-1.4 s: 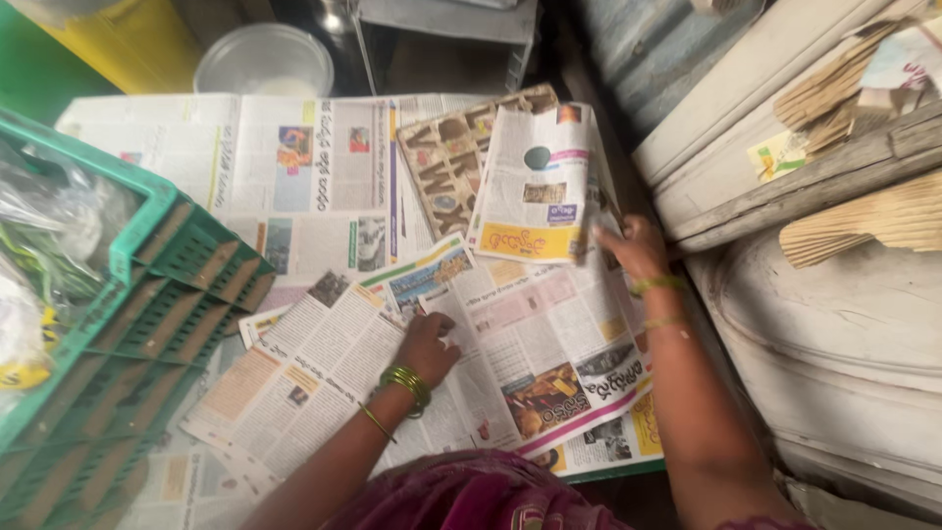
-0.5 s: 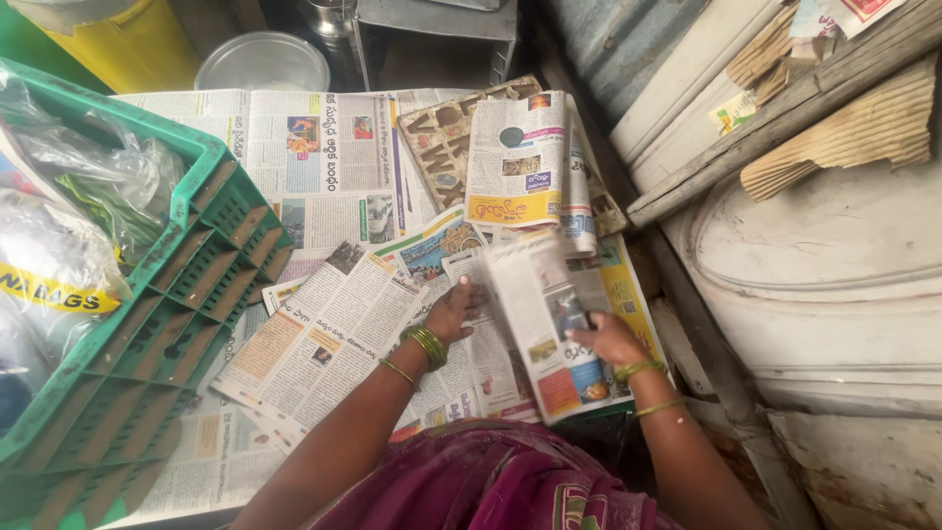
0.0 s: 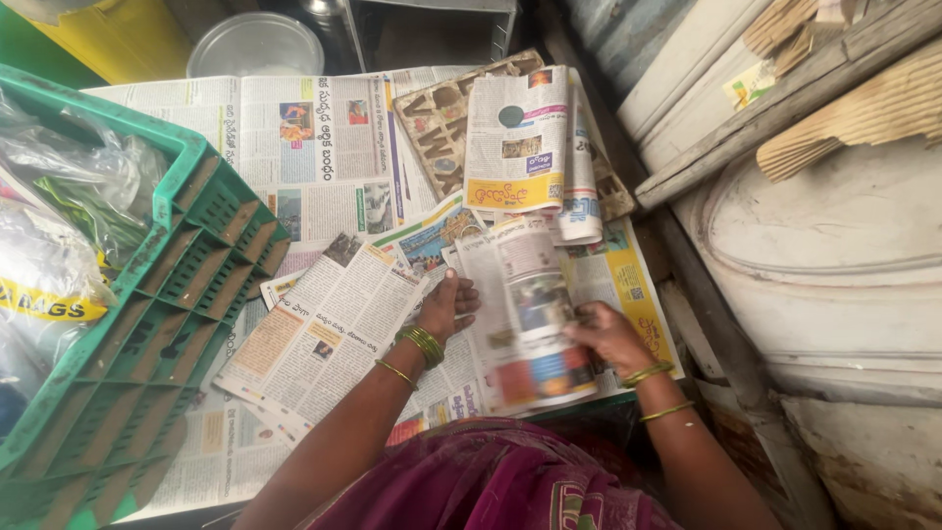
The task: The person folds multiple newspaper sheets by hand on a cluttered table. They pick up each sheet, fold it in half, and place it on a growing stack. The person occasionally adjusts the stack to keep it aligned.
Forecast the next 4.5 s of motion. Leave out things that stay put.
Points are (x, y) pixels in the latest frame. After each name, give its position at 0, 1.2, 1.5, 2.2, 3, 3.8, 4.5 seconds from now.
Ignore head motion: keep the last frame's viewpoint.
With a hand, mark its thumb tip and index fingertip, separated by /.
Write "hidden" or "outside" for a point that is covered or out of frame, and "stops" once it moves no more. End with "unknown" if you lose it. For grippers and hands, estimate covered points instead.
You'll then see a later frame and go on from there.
newspaper sheet with magenta stripe: (523, 317) (409, 189) (399, 260) (417, 182) (450, 209) hidden hidden
folded newspaper with yellow banner: (515, 143) (430, 137) (408, 197) (421, 166) (464, 155) (429, 192) (429, 192)
stack of folded newspapers: (581, 169) (581, 169) (529, 128) (557, 34) (550, 69) (515, 153) (515, 153)
newspaper sheet with field photo and beige panel: (316, 339) (316, 339) (316, 339) (316, 339) (316, 339) (348, 316) (321, 299)
left hand: (449, 272)/(470, 286) (395, 160)/(374, 149) (396, 192)/(364, 169) (435, 157)/(419, 104) (455, 165)/(421, 124) (319, 296)/(293, 278) (365, 323)/(350, 301)
right hand: (568, 330)/(569, 321) (456, 196)/(457, 163) (513, 180)/(536, 164) (600, 100)/(614, 72) (573, 124)/(578, 94) (440, 274)/(445, 252) (342, 367)/(350, 339)

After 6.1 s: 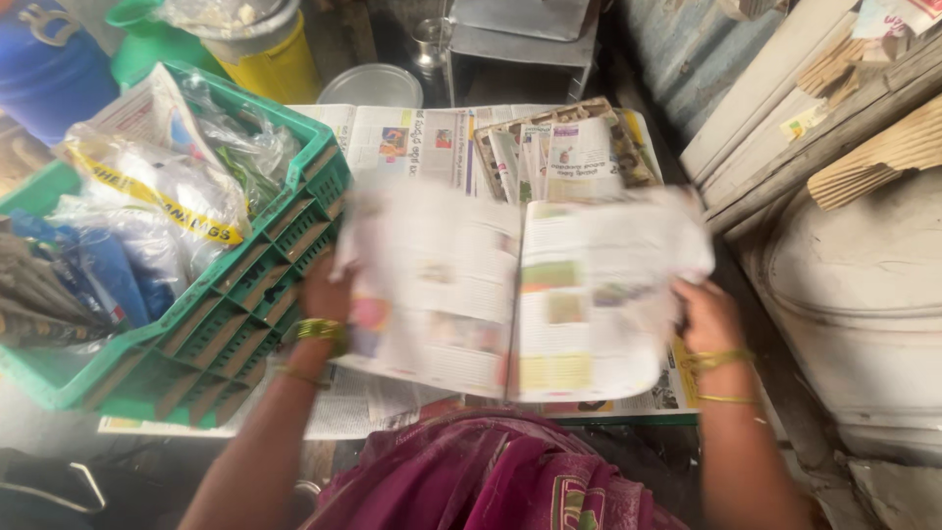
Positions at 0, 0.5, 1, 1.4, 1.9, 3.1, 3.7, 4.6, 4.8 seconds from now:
newspaper sheet with field photo and beige panel: (518, 294) (526, 330) (545, 345) (789, 461) (541, 306) (436, 354) (426, 357) (476, 279) (474, 270)
left hand: (360, 272)/(349, 265) (480, 308)/(476, 274) (538, 281)/(556, 248) (529, 285)/(552, 247) (494, 327)/(503, 313) (355, 381)/(318, 364) (350, 377)/(337, 358) (381, 287)/(371, 255) (379, 274)/(374, 261)
right hand: (673, 284)/(669, 281) (742, 326)/(734, 336) (738, 404)/(744, 407) outside/(922, 501) (620, 321)/(592, 310) (513, 350)/(527, 331) (483, 386)/(518, 362) (551, 312)/(560, 288) (564, 294)/(566, 283)

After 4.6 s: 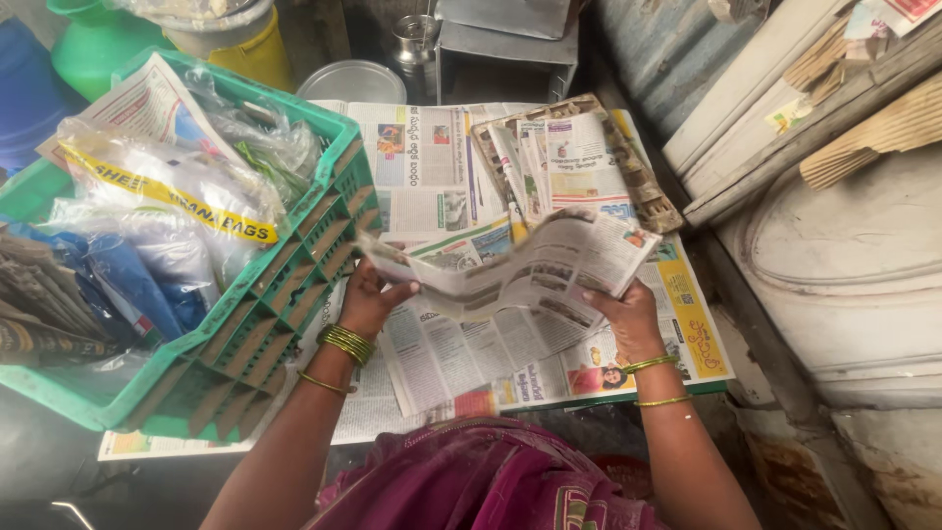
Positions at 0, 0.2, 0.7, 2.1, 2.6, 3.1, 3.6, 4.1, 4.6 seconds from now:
newspaper sheet with field photo and beige panel: (508, 272) (505, 263) (547, 338) (564, 180) stops
newspaper sheet with green border: (471, 346) (471, 346) (471, 346) (470, 314) (451, 309) (553, 298) (540, 291) (527, 307) (532, 314)
left hand: (416, 288)/(401, 258) (414, 275)/(406, 263) (535, 272)/(530, 272) (424, 363)/(429, 350) (478, 337)/(476, 319) (520, 301)/(505, 289) (478, 263)/(467, 260) (373, 350)/(358, 347) (362, 327)/(367, 315)
right hand: (584, 296)/(589, 273) (595, 278)/(595, 268) (550, 305)/(549, 278) (501, 311)/(511, 278) (480, 340)/(488, 320) (515, 313)/(507, 225) (534, 284)/(543, 202) (672, 317)/(674, 308) (670, 284)/(668, 283)

